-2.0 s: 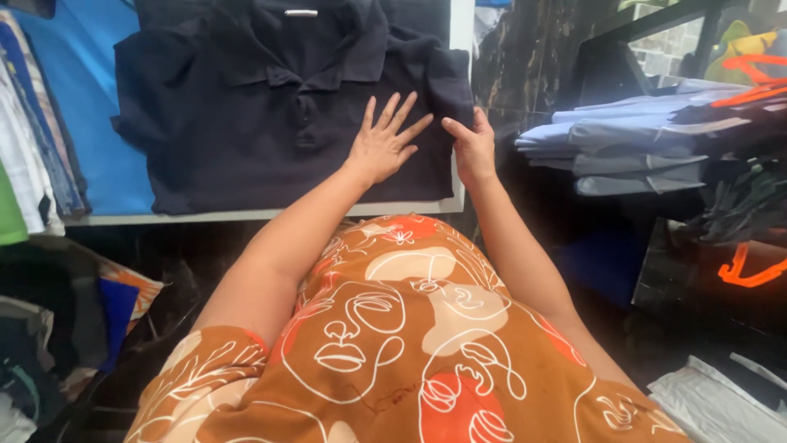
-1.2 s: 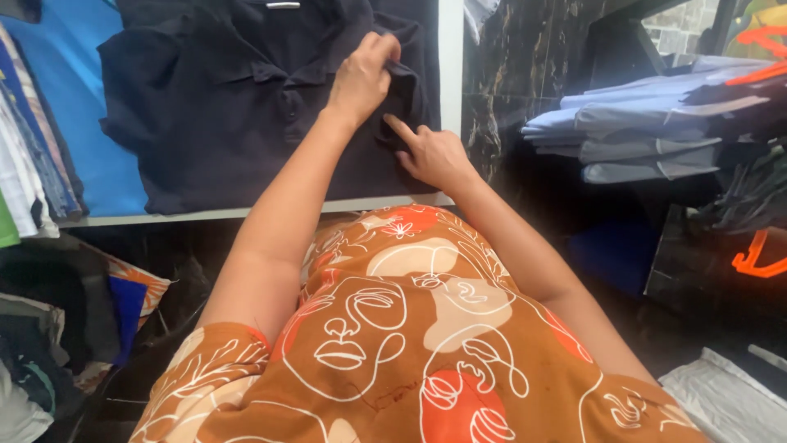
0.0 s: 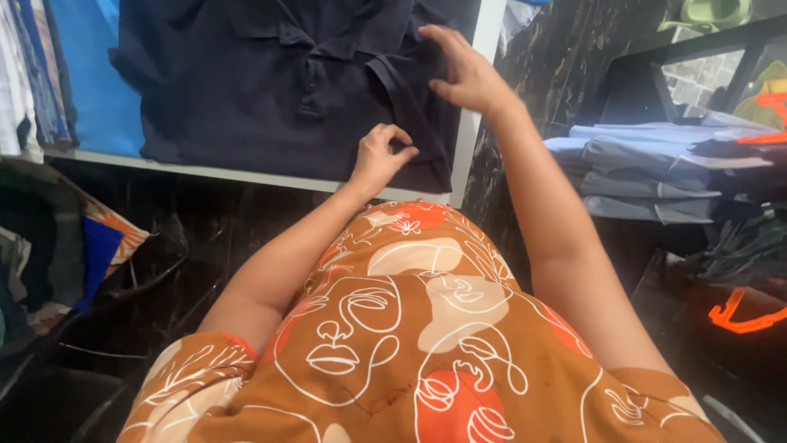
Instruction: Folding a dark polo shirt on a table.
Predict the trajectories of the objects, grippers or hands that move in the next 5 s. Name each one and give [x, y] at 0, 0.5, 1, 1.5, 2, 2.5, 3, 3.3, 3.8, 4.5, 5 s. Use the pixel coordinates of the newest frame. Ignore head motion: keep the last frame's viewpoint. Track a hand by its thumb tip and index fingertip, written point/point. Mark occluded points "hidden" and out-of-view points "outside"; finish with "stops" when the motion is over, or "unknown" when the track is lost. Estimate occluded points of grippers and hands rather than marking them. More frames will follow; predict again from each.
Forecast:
dark navy polo shirt: [299, 74] [286, 81] [281, 94] [275, 93] [280, 89] [279, 93] [281, 92] [281, 92] [279, 96] stops
left hand: [416, 149]/[402, 137] [400, 144]/[386, 127] [389, 151]/[385, 137] [416, 150]/[418, 130] [424, 148]/[404, 108] [407, 140]/[414, 119] [395, 85]/[398, 78] [409, 73]/[395, 75] [418, 25]/[409, 30] [431, 124]/[419, 55] [425, 158]/[389, 106]
right hand: [436, 86]/[426, 30] [430, 63]/[430, 42] [449, 70]/[445, 44] [457, 90]/[421, 38] [456, 59]/[440, 47] [395, 109]/[376, 86] [422, 148]/[427, 86] [426, 160]/[405, 125] [415, 164]/[394, 135] [453, 102]/[440, 79] [379, 99]/[381, 47]

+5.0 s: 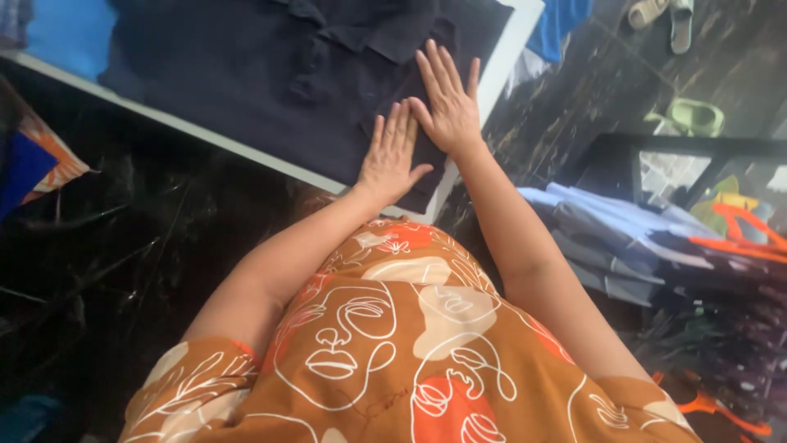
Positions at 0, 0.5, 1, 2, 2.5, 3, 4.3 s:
dark navy polo shirt: [307, 71] [325, 61] [335, 87] [323, 89] [326, 92] stops
left hand: [432, 169]/[413, 110] [215, 24]/[193, 6] [215, 34]/[204, 12] [203, 79]/[191, 55] [202, 69]/[189, 54] [201, 60]/[187, 59] [199, 33]/[185, 28]
right hand: [406, 100]/[422, 51] [393, 63]/[387, 44] [241, 0]/outside [207, 34]/[207, 27] [219, 23]/[226, 24] [238, 13]/[241, 7] outside

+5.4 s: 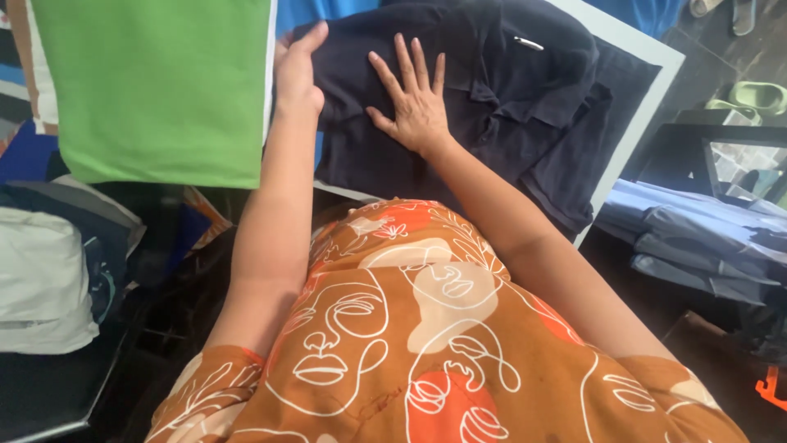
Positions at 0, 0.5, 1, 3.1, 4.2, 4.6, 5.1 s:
dark navy polo shirt: [482, 111] [482, 110] [480, 106] [460, 123] [489, 137] [496, 142] [502, 138]
left hand: [322, 25]/[314, 22] [330, 17]/outside [338, 43]/[343, 43] [325, 111]/[301, 85] [339, 135]/[350, 123] [357, 143]/[366, 142] [393, 163]/[374, 106]

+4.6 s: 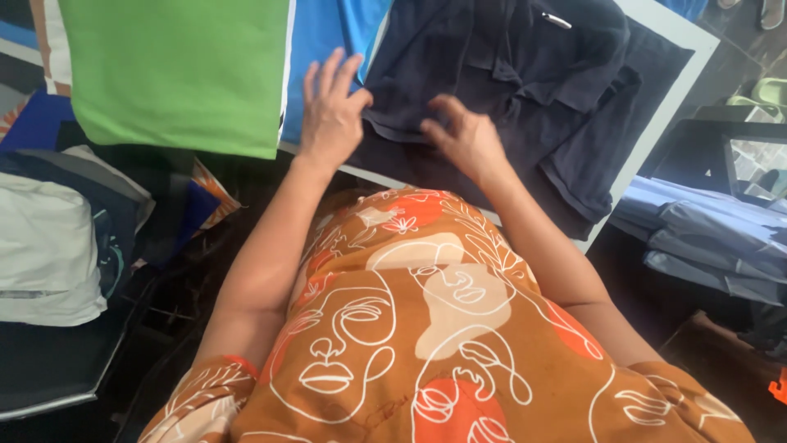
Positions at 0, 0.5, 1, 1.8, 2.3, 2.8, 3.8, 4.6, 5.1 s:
dark navy polo shirt: [507, 98] [513, 95] [500, 81] [486, 78] [491, 77] [492, 65] [422, 44] [474, 35] [455, 37]
left hand: [359, 103]/[369, 102] [397, 127]/[377, 62] [393, 150]/[392, 92] [323, 94]/[314, 65] [329, 110]/[346, 88] [382, 125]/[368, 75] [554, 156]/[558, 146] [421, 131]/[415, 114] [354, 101]/[339, 104]
right hand: [424, 127]/[429, 105] [399, 87]/[420, 27] [401, 136]/[402, 88] [418, 124]/[407, 104] [422, 138]/[402, 114] [433, 142]/[427, 99] outside unknown

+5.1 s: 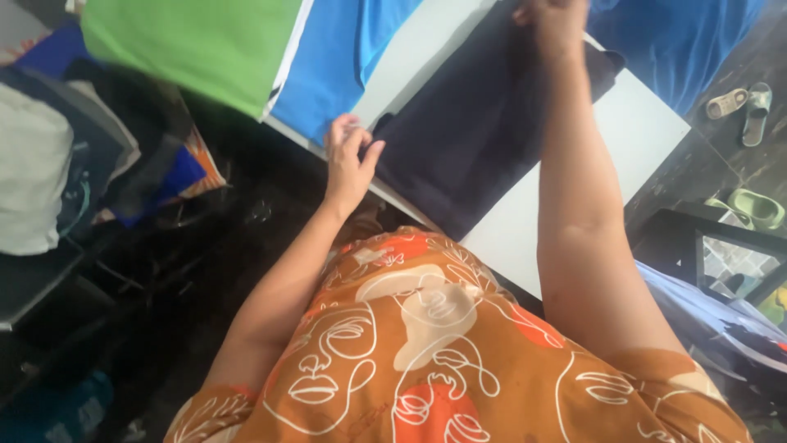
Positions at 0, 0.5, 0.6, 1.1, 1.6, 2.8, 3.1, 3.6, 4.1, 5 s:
dark navy polo shirt: [486, 117] [479, 117] [474, 117] [474, 117] [469, 119] [460, 122] [467, 122] [464, 117] stops
left hand: [382, 138]/[368, 137] [413, 120]/[387, 82] [421, 115]/[396, 77] [474, 52]/[461, 15] [490, 59]/[512, 1] [491, 103]/[514, 98] [536, 70]/[538, 46] [518, 79]/[516, 72] [545, 86]/[538, 67] [531, 75]/[532, 62]
right hand: outside [510, 40]/[534, 2] [529, 76]/[557, 43] [544, 101]/[592, 73] [558, 99]/[572, 83] [551, 80]/[563, 70] [550, 87]/[563, 71] [554, 94]/[566, 82] [554, 96]/[565, 96] [520, 108]/[521, 94]

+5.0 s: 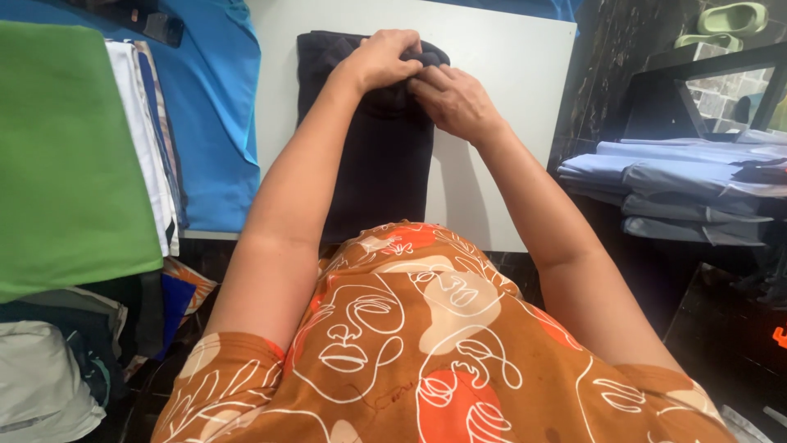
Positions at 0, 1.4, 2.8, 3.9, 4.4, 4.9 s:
dark navy polo shirt: [375, 135] [377, 132] [390, 120] [384, 114] [382, 114] [455, 30]
right hand: [421, 100]/[413, 89] [449, 73]/[444, 66] [449, 25]/[476, 16] [419, 88]/[423, 65] [422, 68]/[417, 60] [493, 42]/[490, 21]

